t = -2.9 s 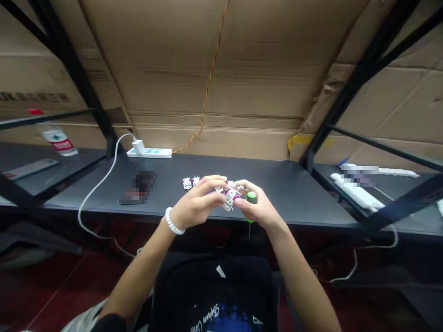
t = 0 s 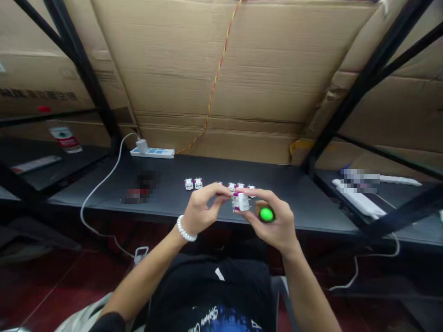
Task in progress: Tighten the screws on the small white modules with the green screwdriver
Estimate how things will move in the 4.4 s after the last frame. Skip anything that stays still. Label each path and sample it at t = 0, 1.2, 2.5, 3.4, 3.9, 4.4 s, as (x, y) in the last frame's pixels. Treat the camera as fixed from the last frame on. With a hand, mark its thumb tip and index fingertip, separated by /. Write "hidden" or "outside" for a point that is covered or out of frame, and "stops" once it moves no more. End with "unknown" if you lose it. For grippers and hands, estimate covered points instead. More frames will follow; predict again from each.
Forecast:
green and black screwdriver: (265, 215) (258, 202) (259, 207) (263, 203) (254, 204) (264, 203)
small white and magenta module: (240, 202) (238, 191) (239, 195) (244, 193) (236, 195) (216, 198)
left hand: (227, 196)/(232, 199) (231, 194)/(234, 188) (230, 204)/(241, 207) (233, 207)/(232, 211) (238, 209)/(239, 185) (221, 206)/(222, 193)
right hand: (238, 211)/(241, 195) (238, 199)/(242, 184) (242, 194)/(235, 187) (245, 189)/(244, 185) (237, 193)/(236, 188) (249, 191)/(248, 179)

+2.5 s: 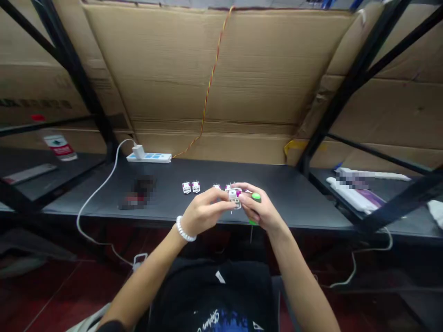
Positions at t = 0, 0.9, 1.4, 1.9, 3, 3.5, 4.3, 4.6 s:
green and black screwdriver: (255, 207) (259, 203) (251, 205) (260, 204) (282, 194) (283, 194) stops
small white and magenta module: (235, 196) (241, 195) (233, 197) (213, 200) hidden hidden hidden hidden
left hand: (227, 206)/(237, 208) (230, 209)/(229, 212) (234, 211)/(235, 187) (219, 208)/(219, 195) (228, 214)/(237, 214) (216, 207)/(220, 209) (208, 197)/(215, 198) (212, 191)/(216, 187)
right hand: (237, 195)/(231, 189) (241, 191)/(240, 187) (234, 194)/(232, 189) (244, 192)/(244, 181) (280, 188)/(276, 173) (279, 188)/(277, 173) stops

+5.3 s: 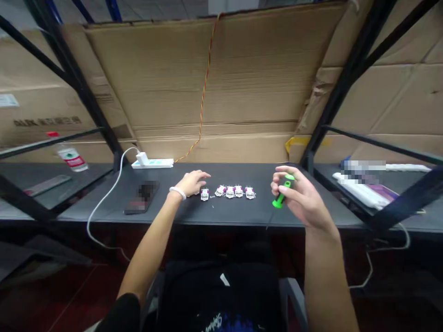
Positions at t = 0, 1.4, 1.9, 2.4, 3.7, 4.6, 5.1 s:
green and black screwdriver: (282, 192) (283, 193) (284, 192) (282, 189) (257, 185) (257, 189) (255, 184)
small white and magenta module: hidden (228, 214) (227, 211) (236, 208) stops
left hand: (205, 183)/(210, 179) (230, 219)/(234, 210) (228, 215)/(232, 206) (229, 214)/(230, 200) (237, 217)/(239, 207) stops
right hand: (279, 186)/(278, 171) (281, 186)/(280, 171) (282, 185)/(280, 171) (280, 180)/(279, 166) (254, 179)/(256, 172) (250, 184)/(257, 173) (261, 181)/(258, 165)

